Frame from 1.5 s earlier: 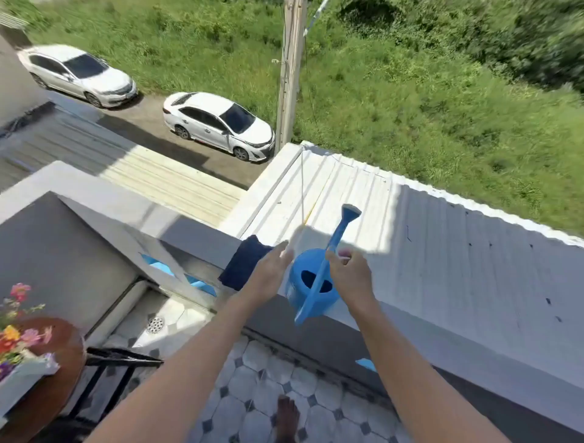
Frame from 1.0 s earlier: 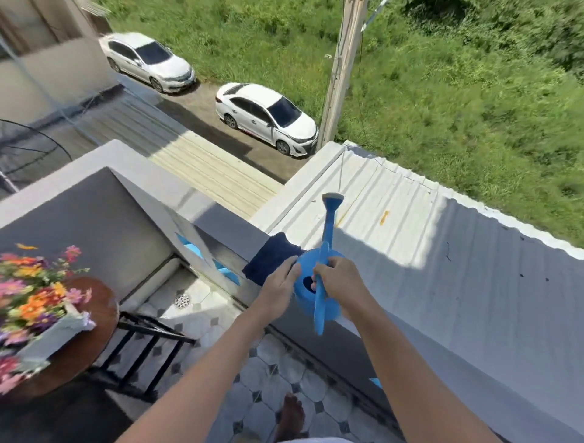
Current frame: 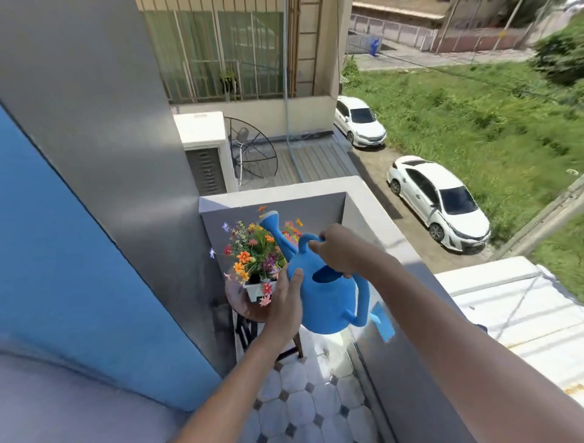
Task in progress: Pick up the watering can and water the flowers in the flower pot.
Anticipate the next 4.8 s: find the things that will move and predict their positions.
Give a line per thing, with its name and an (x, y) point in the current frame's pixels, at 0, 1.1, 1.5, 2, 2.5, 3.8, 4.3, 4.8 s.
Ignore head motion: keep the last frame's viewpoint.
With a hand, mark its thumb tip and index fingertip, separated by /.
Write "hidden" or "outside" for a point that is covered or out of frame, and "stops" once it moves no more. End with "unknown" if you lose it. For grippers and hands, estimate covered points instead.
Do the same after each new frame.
blue plastic watering can: (327, 290) (309, 293) (324, 289) (351, 292) (349, 302) (313, 277) (351, 299) (342, 313)
left hand: (301, 267)/(305, 259) (283, 266)/(288, 264) (299, 258)/(305, 262) (328, 258)/(331, 261) (322, 270)/(328, 273) unknown
right hand: (313, 240)/(325, 254) (294, 241)/(300, 248) (309, 234)/(317, 240) (339, 230)/(350, 248) (331, 241)/(343, 258) (305, 223)/(311, 228) (337, 235)/(351, 251) (323, 250)/(336, 262)

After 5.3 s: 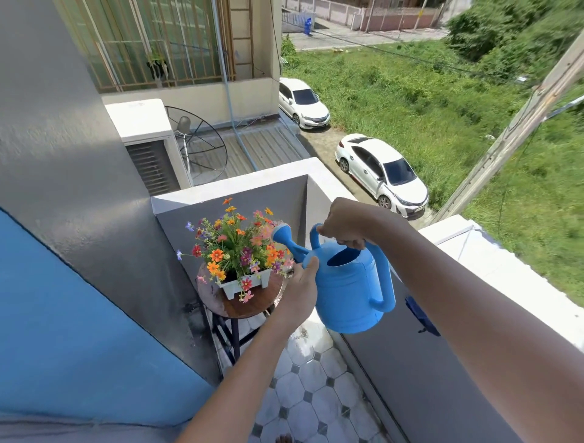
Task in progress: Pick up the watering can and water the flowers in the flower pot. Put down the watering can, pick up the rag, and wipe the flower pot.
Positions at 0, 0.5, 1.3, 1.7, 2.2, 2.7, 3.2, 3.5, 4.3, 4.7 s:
blue plastic watering can: (347, 287) (345, 289) (458, 309) (491, 345) (487, 346) stops
dark navy rag: (422, 315) (422, 315) (422, 315) (422, 315) (432, 313) (423, 314) (397, 277) (331, 276) (305, 282) (306, 274)
white pot of colorful flowers: (239, 258) (239, 258) (239, 258) (239, 258) (239, 258) (239, 258) (239, 258) (239, 258) (233, 271) (223, 266)
left hand: (321, 252)/(317, 253) (326, 264)/(324, 260) (480, 267)/(478, 277) (515, 302)/(515, 314) (459, 295)/(451, 290) (429, 300)/(421, 298) (416, 267)/(425, 260) (353, 275)/(350, 267) (258, 275)/(267, 273) (252, 279)/(249, 284)
right hand: (323, 227)/(337, 242) (336, 238)/(342, 249) (506, 279)/(499, 291) (544, 314)/(535, 323) (540, 319)/(524, 324) (552, 315)/(570, 314) (432, 255)/(421, 263) (345, 259)/(345, 258) (310, 254)/(308, 251) (315, 246)/(313, 239)

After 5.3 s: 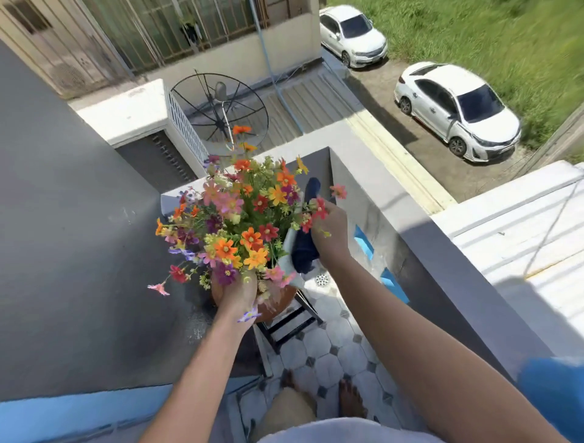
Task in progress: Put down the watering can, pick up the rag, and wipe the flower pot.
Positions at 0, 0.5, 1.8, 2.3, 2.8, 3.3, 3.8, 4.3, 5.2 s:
dark navy rag: (307, 233) (309, 250) (330, 204) (357, 225) (358, 235) (335, 226) (314, 228) (316, 211) (343, 202)
white pot of colorful flowers: (242, 228) (241, 214) (255, 205) (268, 204) (279, 206) (280, 181) (262, 183) (254, 173) (266, 173)
left hand: (252, 276)/(241, 268) (259, 256)/(261, 256) (263, 254)/(265, 254) unknown
right hand: (313, 205)/(315, 222) (311, 228)/(307, 224) (333, 188)/(335, 199) (333, 170)/(350, 186) (335, 196)/(358, 191) (328, 182)/(338, 191) (318, 196)/(320, 182) (310, 208)/(311, 187) (348, 186)/(347, 174)

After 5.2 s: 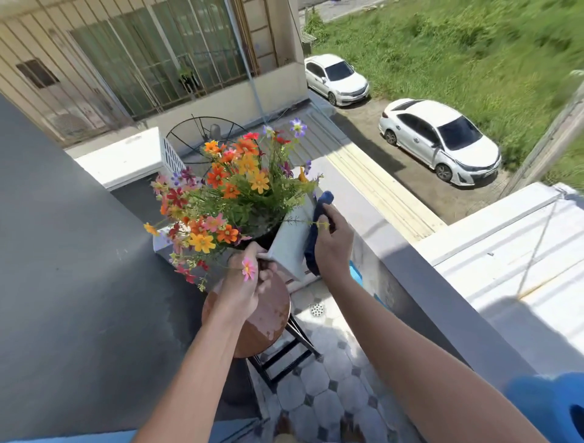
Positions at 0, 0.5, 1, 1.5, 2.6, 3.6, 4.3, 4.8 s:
dark navy rag: (317, 233) (311, 220) (328, 236) (328, 252) (277, 249) (287, 220) (226, 219) (237, 244)
white pot of colorful flowers: (246, 210) (245, 197) (258, 207) (257, 212) (226, 202) (218, 215) (168, 200) (161, 208)
left hand: (264, 251)/(267, 260) (254, 244)/(251, 247) (233, 250)/(234, 252) (232, 246)/(230, 252) (243, 254)/(260, 266) (228, 273)/(234, 273) (189, 246)/(187, 243) (176, 243)/(178, 240)
right hand: (321, 219)/(321, 208) (322, 195)/(316, 187) (319, 196)/(308, 203) (311, 213)/(308, 215) (275, 221)/(286, 200) (288, 205)/(282, 187) (217, 223)/(215, 210) (242, 231)/(237, 224)

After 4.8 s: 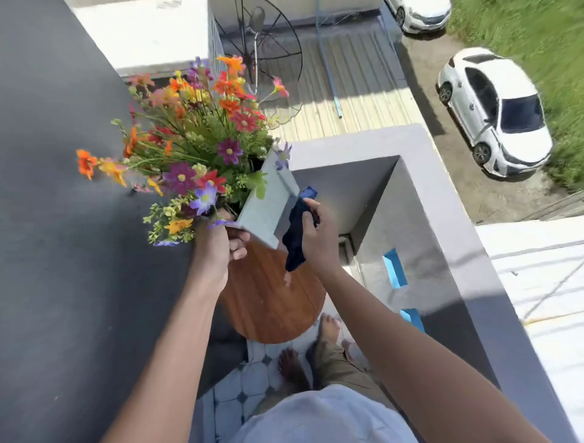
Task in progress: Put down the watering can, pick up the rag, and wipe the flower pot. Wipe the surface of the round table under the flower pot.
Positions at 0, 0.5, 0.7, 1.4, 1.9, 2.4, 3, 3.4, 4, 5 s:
dark navy rag: (297, 230) (289, 246) (277, 248) (294, 250) (280, 315) (295, 290) (299, 251) (274, 267) (289, 245) (308, 290)
white pot of colorful flowers: (214, 164) (205, 180) (213, 182) (216, 198) (218, 200) (208, 203) (193, 192) (198, 196) (201, 198) (237, 239)
left hand: (225, 222)/(233, 224) (213, 220)/(221, 218) (212, 216)/(213, 217) (211, 236)/(218, 239) (216, 240)/(222, 243) (209, 245)/(215, 247) (191, 232)/(199, 233) (196, 231)/(201, 233) (193, 238)/(199, 240) (240, 291)/(250, 283)
right hand: (308, 215)/(303, 202) (284, 263)/(288, 245) (260, 265)/(264, 248) (288, 263)/(285, 250) (284, 339)/(272, 324) (288, 306)/(284, 300) (287, 258)/(295, 246) (255, 280)/(255, 263) (277, 248)/(280, 236) (315, 310)/(302, 300)

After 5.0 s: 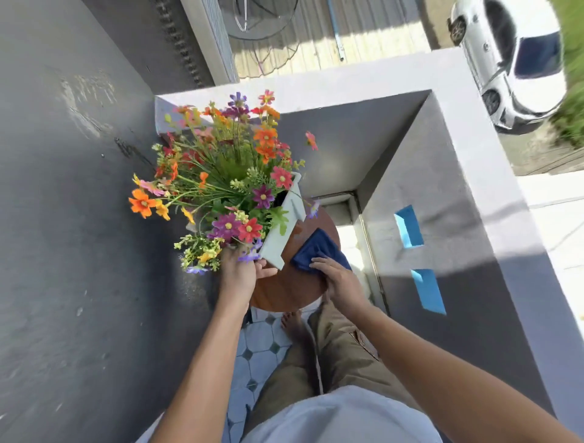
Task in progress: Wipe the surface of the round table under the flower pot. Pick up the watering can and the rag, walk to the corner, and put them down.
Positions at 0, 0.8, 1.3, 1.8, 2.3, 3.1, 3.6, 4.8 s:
blue plastic watering can: hidden outside outside outside outside (492, 324) (366, 250) (347, 239)
dark navy rag: (319, 253) (396, 293) outside outside outside outside (435, 294) (358, 263)
white pot of colorful flowers: (237, 196) (262, 226) (275, 237) (275, 237) (275, 237) (275, 237) (275, 237) hidden
left hand: (244, 258)/(256, 249) (325, 285)/(316, 279) (489, 340)/(489, 339) outside outside outside (388, 250)/(383, 257) (345, 232)/(353, 241)
right hand: (328, 275)/(312, 264) (413, 291)/(404, 272) outside unknown

